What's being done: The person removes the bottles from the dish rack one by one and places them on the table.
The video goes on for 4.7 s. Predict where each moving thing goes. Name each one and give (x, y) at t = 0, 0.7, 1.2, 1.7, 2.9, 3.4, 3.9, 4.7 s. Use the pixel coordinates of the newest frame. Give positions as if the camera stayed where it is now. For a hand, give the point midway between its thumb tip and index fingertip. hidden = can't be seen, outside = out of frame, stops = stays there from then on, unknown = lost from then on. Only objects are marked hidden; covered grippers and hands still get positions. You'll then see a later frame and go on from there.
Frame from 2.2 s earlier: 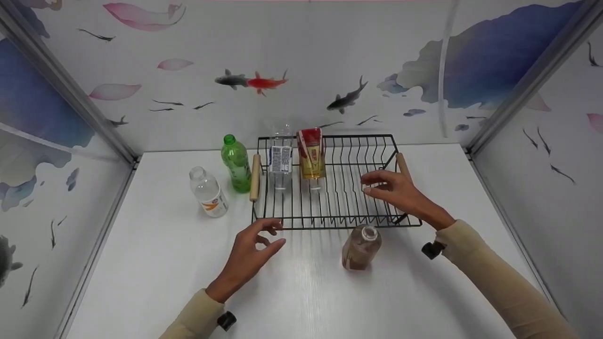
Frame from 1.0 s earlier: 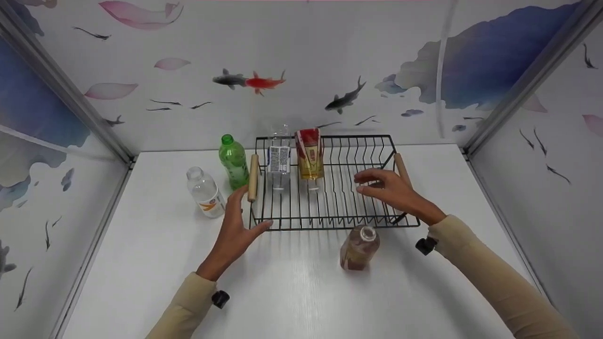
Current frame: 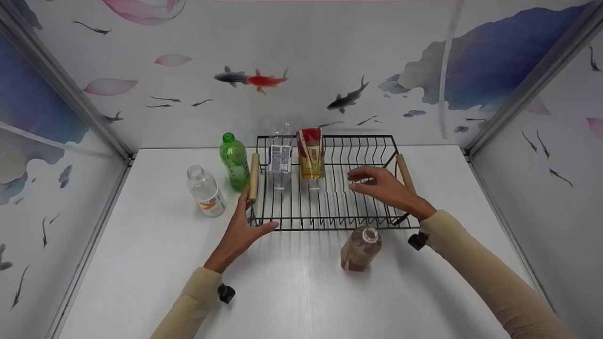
bottle with red and gold label: (311, 156) (311, 156) (311, 156) (311, 156) (310, 155) (318, 150) (331, 155) (344, 168)
right hand: (353, 181) (342, 173) (337, 167) (331, 164) (316, 166) (325, 160) (337, 165) (353, 178)

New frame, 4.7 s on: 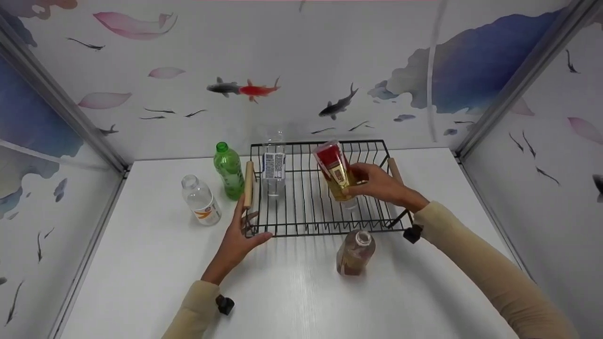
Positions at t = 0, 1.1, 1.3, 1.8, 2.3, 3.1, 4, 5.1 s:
bottle with red and gold label: (336, 173) (334, 188) (332, 188) (331, 189) (331, 196) (333, 198) (323, 214) (321, 237)
left hand: (262, 212) (263, 212) (263, 212) (262, 212) (262, 212) (259, 215) (293, 223) (328, 241)
right hand: (346, 183) (348, 191) (348, 191) (347, 191) (347, 191) (348, 193) (340, 207) (332, 232)

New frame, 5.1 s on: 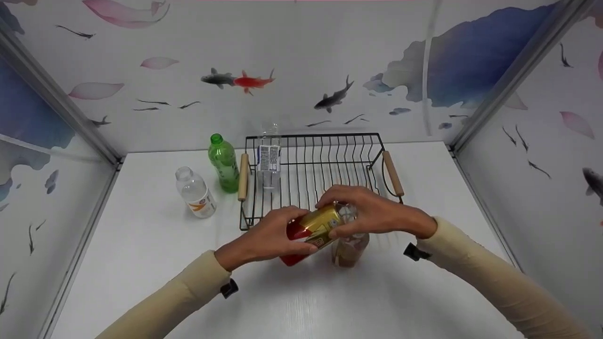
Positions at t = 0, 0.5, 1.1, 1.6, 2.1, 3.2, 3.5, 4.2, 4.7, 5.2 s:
bottle with red and gold label: (316, 229) (317, 234) (312, 246) (314, 251) (305, 248) (299, 248) stops
left hand: (322, 233) (323, 239) (322, 250) (324, 254) (315, 249) (284, 251) (272, 248) (246, 216) (255, 207) (257, 202)
right hand: (326, 224) (325, 226) (330, 200) (333, 192) (339, 190) (343, 187) (343, 186) (344, 181) stops

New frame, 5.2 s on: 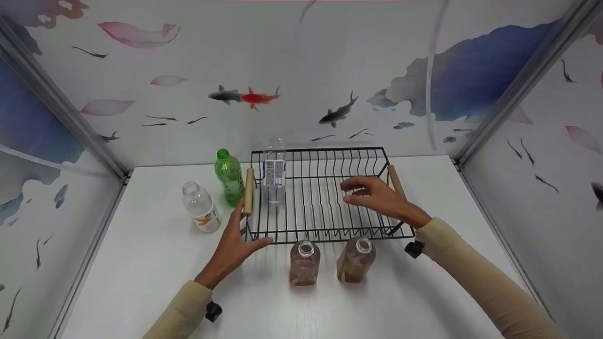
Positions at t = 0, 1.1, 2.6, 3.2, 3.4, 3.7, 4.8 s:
right hand: (346, 193) (341, 193) (321, 185) (305, 181) (300, 180) (292, 179) (280, 180)

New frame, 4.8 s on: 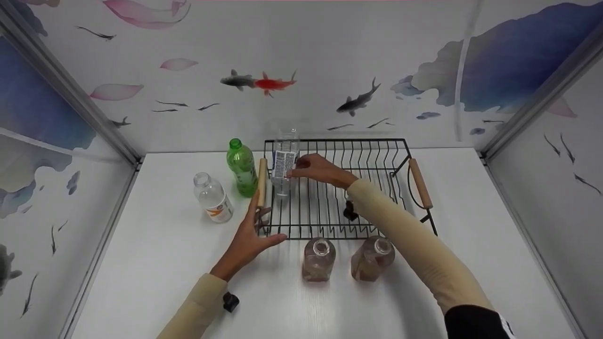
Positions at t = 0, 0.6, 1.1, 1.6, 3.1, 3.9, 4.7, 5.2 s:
clear bottle with white and blue label: (285, 163) (280, 163) (289, 156) (306, 155) (356, 174) (349, 185) (337, 201) (322, 210)
left hand: (277, 211) (277, 210) (277, 211) (277, 211) (276, 211) (276, 210) (277, 210) (297, 213)
right hand: (294, 171) (290, 170) (299, 165) (318, 164) (371, 184) (368, 192) (356, 198) (342, 206)

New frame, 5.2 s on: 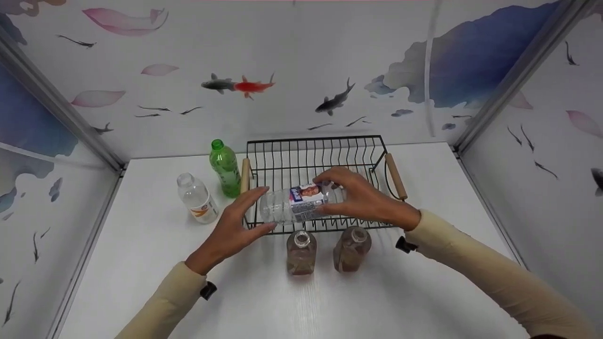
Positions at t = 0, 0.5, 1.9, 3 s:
clear bottle with white and blue label: (301, 202) (289, 204) (229, 228) (200, 234)
left hand: (278, 207) (289, 207) (235, 231) (205, 233)
right hand: (320, 199) (306, 202) (325, 189) (347, 185)

